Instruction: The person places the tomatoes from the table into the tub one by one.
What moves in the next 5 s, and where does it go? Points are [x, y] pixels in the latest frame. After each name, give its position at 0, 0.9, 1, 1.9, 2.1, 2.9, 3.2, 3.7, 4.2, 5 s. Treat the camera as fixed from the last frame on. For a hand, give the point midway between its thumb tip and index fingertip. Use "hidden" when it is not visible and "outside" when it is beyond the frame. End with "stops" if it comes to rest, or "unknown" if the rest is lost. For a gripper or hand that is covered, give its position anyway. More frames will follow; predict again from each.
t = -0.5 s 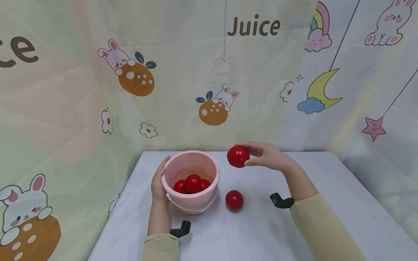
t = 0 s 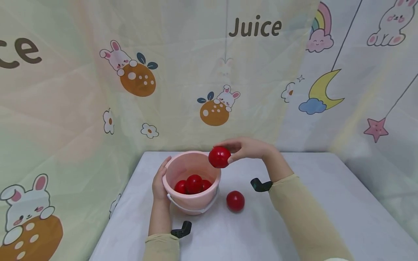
red tomato: [219, 157] [189, 169] [188, 170] [179, 180] stops
right hand: [222, 156] [189, 168] [188, 170] [182, 172] [183, 166] [218, 158] [230, 167] [233, 188] [236, 195] [235, 199]

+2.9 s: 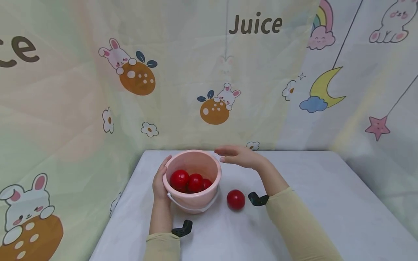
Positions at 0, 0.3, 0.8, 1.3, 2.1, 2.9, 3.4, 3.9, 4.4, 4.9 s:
red tomato: [236, 199] [236, 199] [236, 199] [236, 199] [238, 198] [237, 196] [239, 175] [231, 152] [217, 146] [204, 151]
right hand: [218, 157] [230, 166] [233, 187] [236, 194] [236, 198] [236, 195] [238, 175] [231, 151] [215, 145] [202, 150]

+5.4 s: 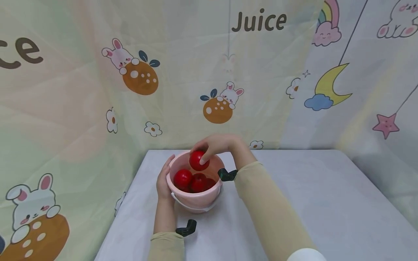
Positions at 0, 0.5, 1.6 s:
right hand: [196, 160] [193, 164] [224, 158]

